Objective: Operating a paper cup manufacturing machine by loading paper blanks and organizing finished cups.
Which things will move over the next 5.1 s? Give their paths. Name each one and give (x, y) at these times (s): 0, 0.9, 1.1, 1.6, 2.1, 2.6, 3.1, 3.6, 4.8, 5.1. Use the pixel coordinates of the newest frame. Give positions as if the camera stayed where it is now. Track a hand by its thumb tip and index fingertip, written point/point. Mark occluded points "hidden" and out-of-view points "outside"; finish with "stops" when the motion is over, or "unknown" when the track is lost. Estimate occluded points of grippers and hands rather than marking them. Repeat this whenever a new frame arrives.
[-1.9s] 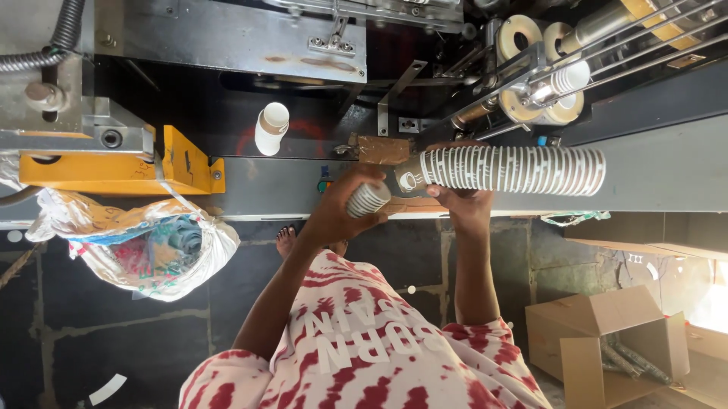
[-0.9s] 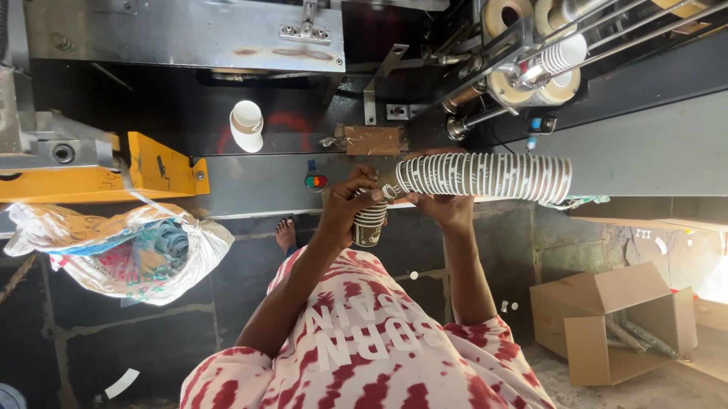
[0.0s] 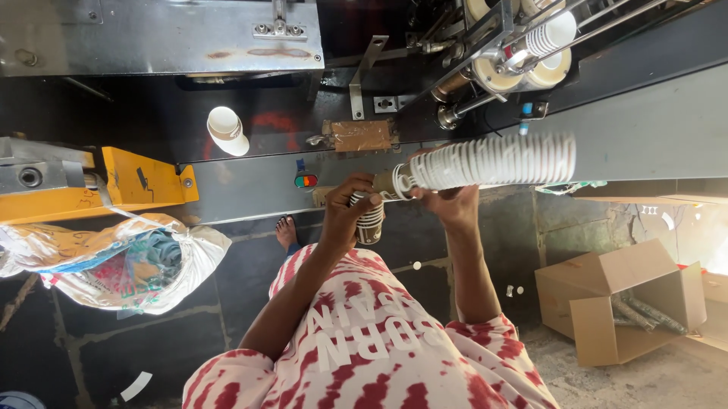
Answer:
long stack of brown paper cups: (483, 162) (465, 167) (429, 156) (323, 169) (318, 161) (318, 161) (318, 161) (298, 164) (288, 158) (288, 158)
short stack of brown paper cups: (369, 219) (356, 218) (309, 224) (264, 245) (291, 227) (299, 219) (274, 234) (275, 215) (300, 236) (326, 198)
left hand: (377, 199)/(376, 195) (364, 201)/(363, 198) (306, 209)/(308, 199) (262, 233)/(263, 229) (309, 218)/(303, 213) (318, 213)/(312, 207) (283, 215)/(279, 208) (286, 196)/(283, 195) (296, 226)/(302, 216) (296, 191)/(292, 177)
right hand: (415, 193)/(425, 166) (398, 197)/(410, 165) (379, 185)/(387, 161) (299, 182)/(301, 184) (328, 204)/(321, 204) (331, 201)/(327, 200) (382, 170)/(371, 172) (344, 173)/(338, 173) (314, 192)/(311, 169) (323, 205)/(326, 200)

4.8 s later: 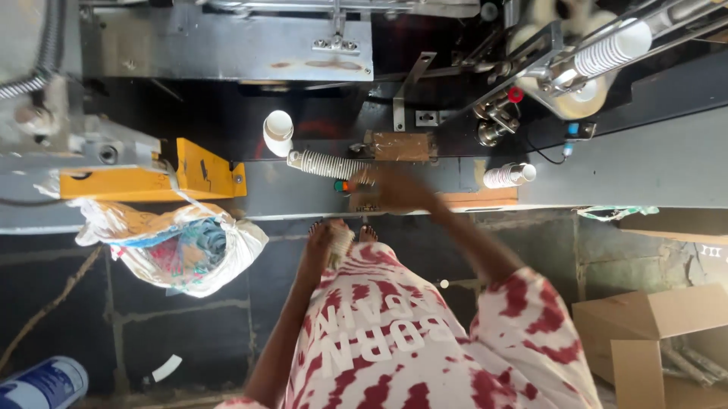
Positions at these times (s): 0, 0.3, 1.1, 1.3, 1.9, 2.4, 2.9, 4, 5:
long stack of brown paper cups: (328, 166) (328, 166) (296, 182) (294, 182) (301, 182) stops
short stack of brown paper cups: (338, 243) (364, 208) hidden hidden hidden hidden hidden hidden hidden
clear plastic sleeve with green print: hidden hidden hidden hidden hidden hidden (235, 252) (335, 201) (341, 236)
left hand: (334, 233)/(341, 225) (336, 200)/(333, 187) (259, 194)/(256, 171) (260, 194)/(259, 171) (210, 264)/(188, 254) (239, 253)/(228, 257) (225, 262)/(209, 245) (260, 260)/(261, 252) (336, 232)/(338, 228)
right hand: (353, 202)/(352, 180) (361, 215)/(364, 210) (334, 187)/(326, 197) (333, 187)/(331, 192) (401, 204)/(396, 205) (289, 258)/(291, 232) (260, 249)/(256, 245) (391, 155)/(389, 166) (349, 236)/(354, 229)

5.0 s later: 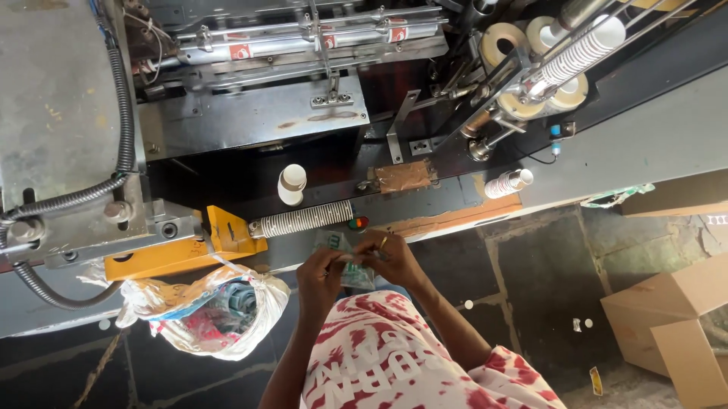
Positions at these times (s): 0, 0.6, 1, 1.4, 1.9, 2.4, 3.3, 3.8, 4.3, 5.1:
long stack of brown paper cups: (303, 218) (303, 218) (303, 218) (303, 218) (303, 218) (301, 226) (341, 281) (350, 284) (372, 281) (367, 286)
clear plastic sleeve with green print: (347, 261) (357, 281) (356, 296) (331, 290) (334, 299) (266, 226) (309, 259) (342, 274) (372, 269) (360, 272)
left hand: (342, 259)/(343, 254) (351, 257)/(340, 266) (338, 282)/(343, 289) (350, 356)/(328, 351) (323, 287)/(333, 278) (268, 232)/(259, 223) (300, 254)/(313, 225) (367, 316)/(368, 283) (362, 255)/(369, 245) (356, 277)/(357, 273)
right hand: (355, 259)/(358, 253) (372, 261)/(371, 266) (368, 295)/(371, 287) (375, 342)/(393, 318) (346, 313)/(362, 302) (333, 238)/(333, 214) (326, 255)/(319, 242) (356, 299)/(359, 272) (359, 295)/(363, 296) (366, 254)/(365, 253)

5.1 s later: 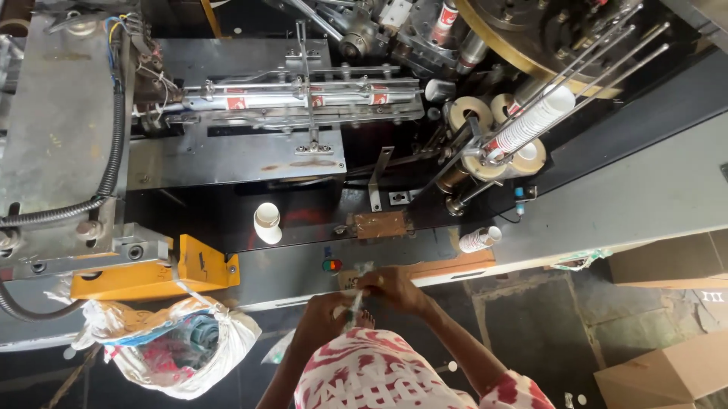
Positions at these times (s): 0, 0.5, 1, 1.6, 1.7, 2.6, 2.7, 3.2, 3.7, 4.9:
long stack of brown paper cups: (359, 319) (365, 314) (373, 317) (391, 317) (397, 313) hidden hidden hidden hidden hidden
clear plastic sleeve with green print: (355, 307) (360, 308) (366, 297) (387, 305) (394, 301) hidden hidden hidden hidden hidden
clear plastic sleeve with green print: hidden hidden hidden hidden hidden hidden hidden hidden (163, 392) (149, 345)
left hand: (350, 312)/(352, 307) (357, 308)/(351, 307) (365, 288)/(361, 293) (383, 299)/(384, 295) (391, 296)/(385, 294) (211, 340)/(183, 336) (197, 340)/(190, 340) (211, 339)/(204, 348) (152, 379)/(153, 374) unknown
right hand: (362, 288)/(361, 288) (362, 300)/(365, 304) (370, 293)/(367, 289) (388, 300)/(382, 290) (393, 297)/(390, 289) (498, 317)/(482, 311) (414, 330)/(411, 319) (300, 323)/(298, 318) (209, 351)/(202, 343) (192, 338)/(170, 333)

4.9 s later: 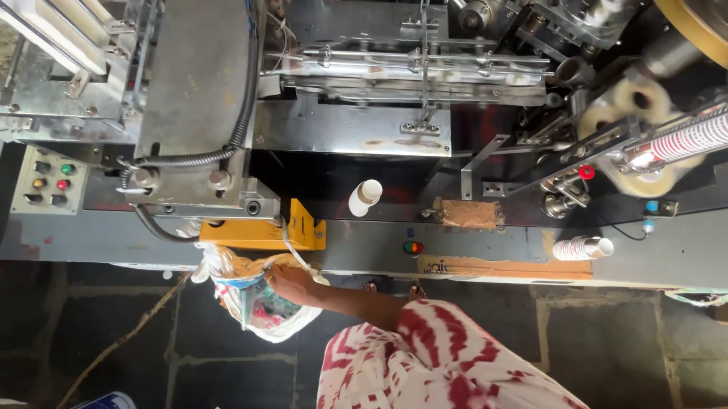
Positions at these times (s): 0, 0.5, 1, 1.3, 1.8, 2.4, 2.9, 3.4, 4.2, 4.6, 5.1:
tall stack of paper cups: (364, 198) (364, 198) (364, 198) (364, 198) (364, 198) (364, 198) (364, 198) (364, 198) (365, 225) (369, 286) (374, 286)
clear plastic sleeve with green print: (248, 298) (343, 309) (400, 304) (409, 300) (407, 318) (437, 307) (440, 315) (431, 261) (353, 232) (376, 266) (401, 259)
right hand: (282, 300)/(265, 291) (358, 315)/(362, 315) (417, 298)/(428, 304) (411, 306)/(418, 302) (425, 336)/(427, 332) (441, 373)/(452, 370) (465, 400)/(467, 391) (436, 295)/(433, 287) (372, 215)/(377, 204) (372, 245)/(374, 246) (432, 220)/(436, 214)

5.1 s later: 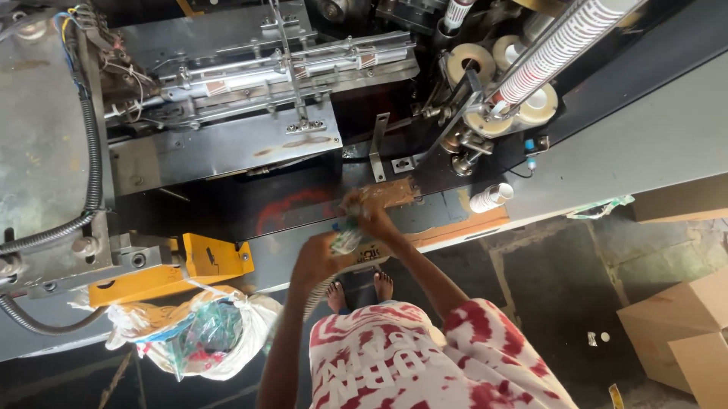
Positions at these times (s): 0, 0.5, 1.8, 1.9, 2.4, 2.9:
tall stack of paper cups: (307, 295) (294, 317) (367, 297) (370, 297) (377, 296) (383, 275)
clear plastic sleeve with green print: (330, 259) (307, 304) (363, 287) (366, 289) (369, 289) (381, 274)
left hand: (353, 259)/(342, 240) (332, 267)/(334, 268) (361, 280)/(364, 281) (362, 284)/(362, 278) (354, 269)/(357, 268) (370, 313)/(366, 312)
right hand: (350, 212)/(352, 205) (350, 275)/(345, 262) (364, 279)/(362, 269) (367, 276)/(364, 266) (366, 281)/(368, 281) (498, 105)/(547, 58)

